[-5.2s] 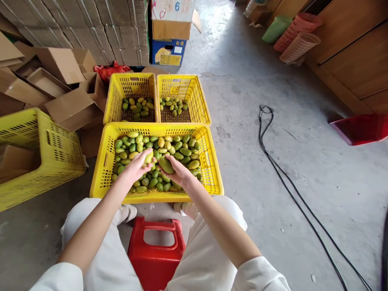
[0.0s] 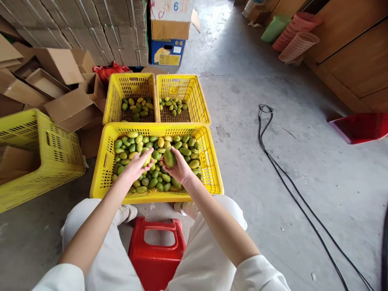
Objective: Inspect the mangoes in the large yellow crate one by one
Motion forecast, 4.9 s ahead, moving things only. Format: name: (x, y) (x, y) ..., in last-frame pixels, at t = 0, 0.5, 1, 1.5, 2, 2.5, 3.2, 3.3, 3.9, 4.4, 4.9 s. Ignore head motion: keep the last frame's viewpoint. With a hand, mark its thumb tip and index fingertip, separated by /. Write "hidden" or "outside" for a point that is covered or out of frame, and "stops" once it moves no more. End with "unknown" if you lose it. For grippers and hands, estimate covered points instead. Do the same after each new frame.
left hand: (157, 146)/(151, 154) (151, 145)/(152, 149) (150, 147)/(151, 150) (150, 150)/(148, 149) (151, 148)/(149, 150) (146, 148)/(149, 150) (150, 155)/(149, 148) (151, 156)/(150, 148) (150, 146)/(148, 151) stops
right hand: (168, 146)/(166, 152) (173, 150)/(166, 151) (174, 145)/(167, 151) (166, 152)/(170, 151) (168, 150)/(172, 151) (174, 146)/(171, 149) (178, 149)/(169, 153) (177, 147)/(169, 154) (173, 143)/(174, 147) (173, 146)/(172, 146) (167, 147)/(173, 149)

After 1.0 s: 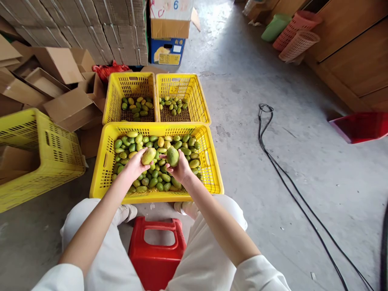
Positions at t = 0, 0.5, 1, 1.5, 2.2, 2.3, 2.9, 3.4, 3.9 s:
left hand: (150, 147)/(151, 150) (150, 150)/(148, 148) (151, 148)/(149, 149) (146, 148)/(149, 150) (150, 155)/(149, 147) (151, 156)/(150, 147) (150, 146)/(148, 151) stops
right hand: (174, 145)/(167, 151) (166, 151)/(170, 151) (169, 150)/(173, 150) (174, 145)/(172, 149) (179, 148)/(169, 153) (177, 146)/(169, 153) (174, 143)/(174, 147) (174, 146)/(172, 145) (167, 147)/(173, 149)

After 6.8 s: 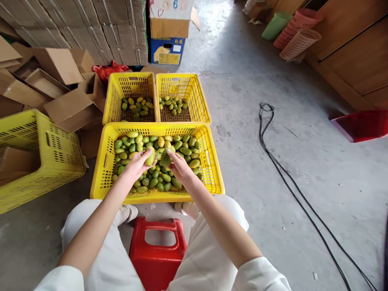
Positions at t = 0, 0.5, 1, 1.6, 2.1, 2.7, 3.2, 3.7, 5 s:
right hand: (164, 149)/(167, 153) (163, 151)/(167, 153) (162, 150)/(166, 152) (164, 149)/(169, 153) (165, 147)/(165, 150) (165, 147)/(168, 153) (168, 144)/(165, 152) (165, 147)/(164, 151) (174, 139)/(168, 150)

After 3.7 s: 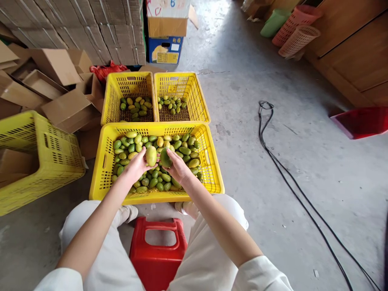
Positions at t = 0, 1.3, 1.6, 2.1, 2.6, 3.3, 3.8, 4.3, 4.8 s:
yellow-green mango: (151, 156) (146, 157) (146, 158) (150, 155) (145, 160) (150, 155) (140, 157) (136, 162) (133, 165)
dark green mango: (166, 158) (170, 155) (169, 157) (170, 155) (171, 156) (165, 159) (164, 164) (164, 167) (163, 170)
left hand: (150, 146)/(154, 149) (154, 149)/(149, 151) (151, 149)/(149, 150) (151, 148)/(150, 150) (155, 151)/(150, 153) (150, 148)/(152, 146) (142, 147)/(147, 146) (143, 151)/(142, 152) (139, 154)/(138, 156)
right hand: (164, 147)/(163, 151) (173, 139)/(167, 150) (162, 150)/(167, 151) (167, 147)/(170, 149) (165, 147)/(172, 150) (168, 143)/(170, 149) (163, 156)/(167, 156) (147, 175)/(148, 166) (162, 162)/(163, 162)

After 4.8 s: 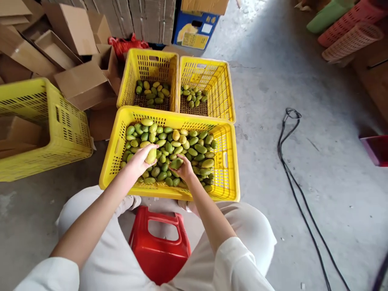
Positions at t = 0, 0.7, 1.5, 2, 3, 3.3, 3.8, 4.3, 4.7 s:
yellow-green mango: (150, 155) (159, 156) (155, 149) (158, 146) (157, 148) (159, 145) stops
dark green mango: (176, 164) (188, 156) (191, 147) (194, 152) (194, 148) (190, 145) stops
left hand: (159, 145)/(156, 146) (161, 148)/(162, 147) (156, 140)/(160, 141) (158, 142)/(157, 140) (156, 143)/(162, 141) (157, 141)/(163, 138) (157, 137)/(159, 138) (154, 140)/(158, 139) (157, 139)/(155, 138)
right hand: (176, 156)/(177, 156) (187, 147)/(185, 148) (194, 140)/(194, 141) (197, 143)/(194, 144) (196, 138)/(194, 141) (194, 134)/(191, 137) (194, 141)/(190, 141) (192, 138)/(193, 141) (192, 143)/(193, 142)

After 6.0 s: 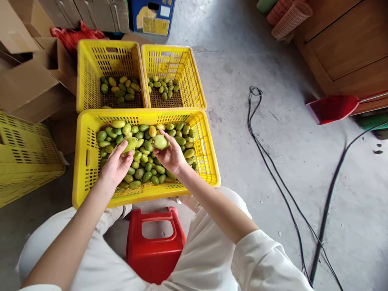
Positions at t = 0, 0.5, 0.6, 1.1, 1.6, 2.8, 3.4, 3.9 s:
yellow-green mango: (129, 145) (129, 143) (130, 143) (126, 154) (128, 155) hidden hidden hidden
dark green mango: (160, 142) (160, 142) (161, 142) (160, 152) (139, 125) hidden hidden hidden
left hand: (130, 140)/(123, 141) (124, 136)/(125, 136) (124, 137)/(126, 134) (120, 150)/(130, 150) (126, 152)/(131, 149) (124, 167)/(120, 164) (141, 186)/(138, 182) (143, 180)/(139, 179)
right hand: (161, 134)/(162, 133) (161, 137)/(161, 132) (163, 138)/(161, 131) (163, 147)/(159, 149) (144, 122)/(138, 122) (151, 182)/(150, 178) (152, 170)/(151, 166) (161, 159)/(163, 156)

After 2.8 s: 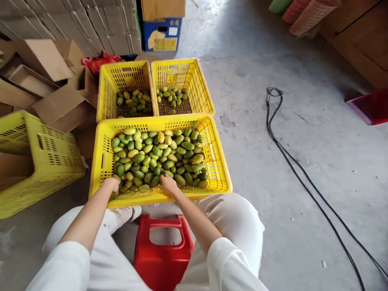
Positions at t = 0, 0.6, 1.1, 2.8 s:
left hand: (134, 171)/(131, 168) (150, 190)/(147, 186) (152, 185)/(148, 183) (126, 164)/(124, 161)
right hand: (160, 186)/(159, 182) (160, 174)/(160, 171) (170, 165)/(171, 161) (167, 157)/(169, 155)

